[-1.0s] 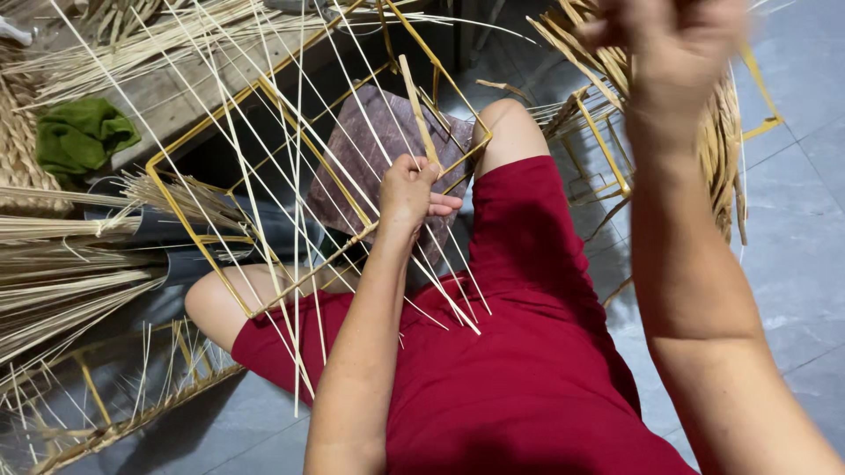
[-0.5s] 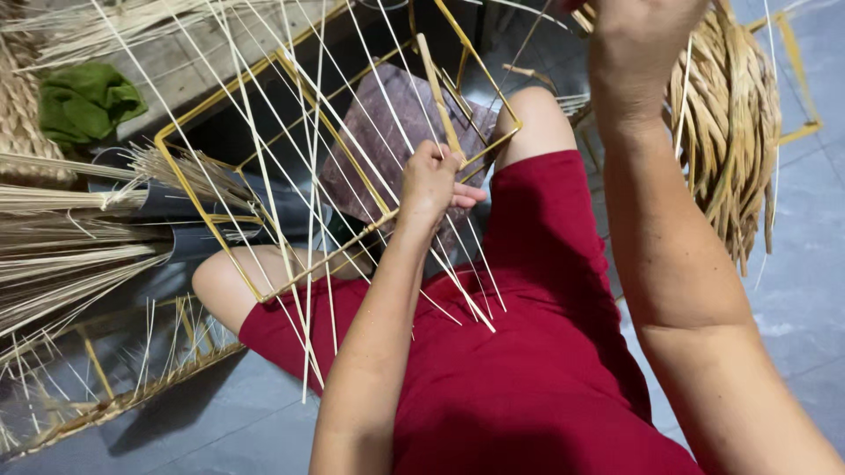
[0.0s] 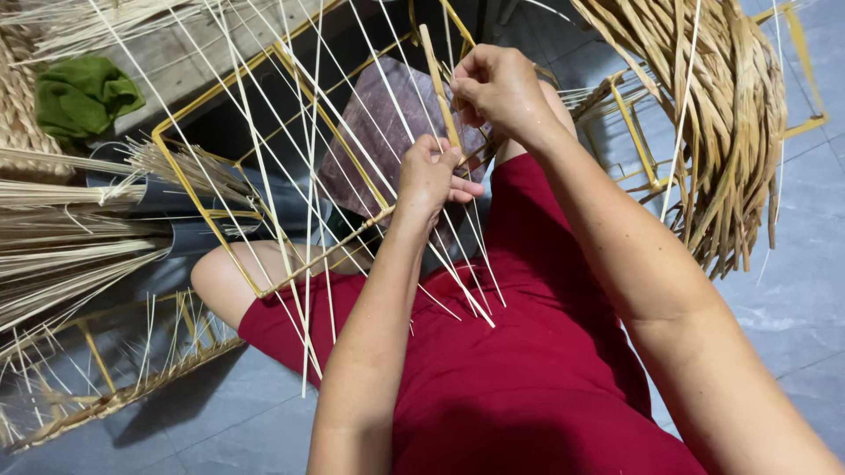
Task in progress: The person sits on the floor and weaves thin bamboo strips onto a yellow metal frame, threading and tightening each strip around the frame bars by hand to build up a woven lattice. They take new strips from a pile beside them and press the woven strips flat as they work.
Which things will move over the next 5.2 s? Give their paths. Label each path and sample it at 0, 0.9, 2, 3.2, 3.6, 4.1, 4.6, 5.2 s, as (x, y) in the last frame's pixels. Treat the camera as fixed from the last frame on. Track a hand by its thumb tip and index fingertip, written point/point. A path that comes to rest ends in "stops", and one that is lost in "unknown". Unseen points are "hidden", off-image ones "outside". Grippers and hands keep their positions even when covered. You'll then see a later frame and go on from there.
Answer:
thin white bamboo strip: (457, 112) (464, 160) (453, 144) (453, 145) (453, 145) (455, 146) (454, 142) (450, 140)
thin white bamboo strip: (683, 112) (683, 112) (683, 112) (683, 112) (683, 112) (693, 72) (700, 74) (727, 36)
flat tan binding strand: (438, 88) (438, 103) (479, 158) (482, 147) (479, 124) (469, 91) stops
left hand: (454, 146)/(453, 148) (454, 149)/(444, 144) (453, 142)/(457, 144) (446, 146)/(437, 124) (473, 149)/(459, 123) (471, 137)/(473, 145) stops
right hand: (452, 83)/(458, 88) (485, 199)/(490, 211) (500, 157)/(505, 165) (507, 133)/(504, 149) (492, 115)/(480, 127) (677, 111)/(705, 109) (674, 138)/(679, 141) outside/(775, 6)

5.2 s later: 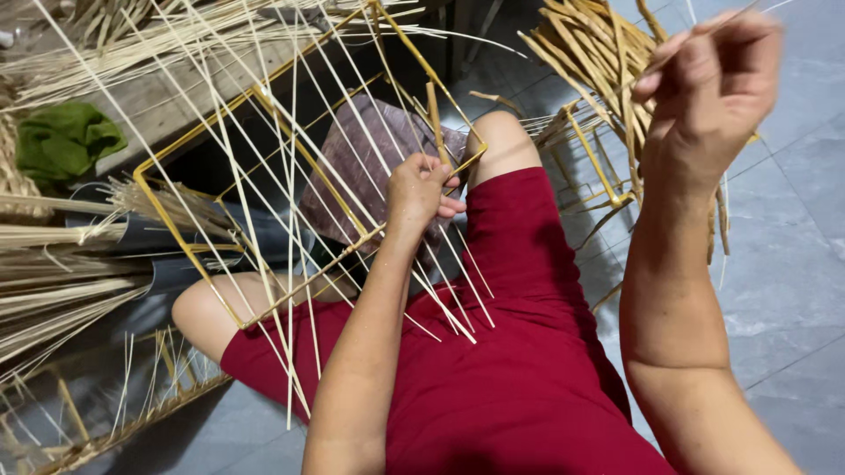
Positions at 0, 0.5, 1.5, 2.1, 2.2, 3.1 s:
thin white bamboo strip: (647, 73) (451, 109) (447, 167) stops
flat tan binding strand: (436, 121) (428, 122) (424, 128) (423, 144) (422, 142) (466, 175)
left hand: (444, 164)/(444, 169) (443, 163)/(442, 169) (441, 167)/(430, 161) (435, 165)/(427, 162) (434, 165)/(427, 161) (440, 158)/(441, 163)
right hand: (689, 35)/(692, 46) (448, 79)/(453, 79) (471, 203)/(472, 212) (475, 180)/(459, 176) (469, 174)/(452, 162) (481, 171)/(485, 184)

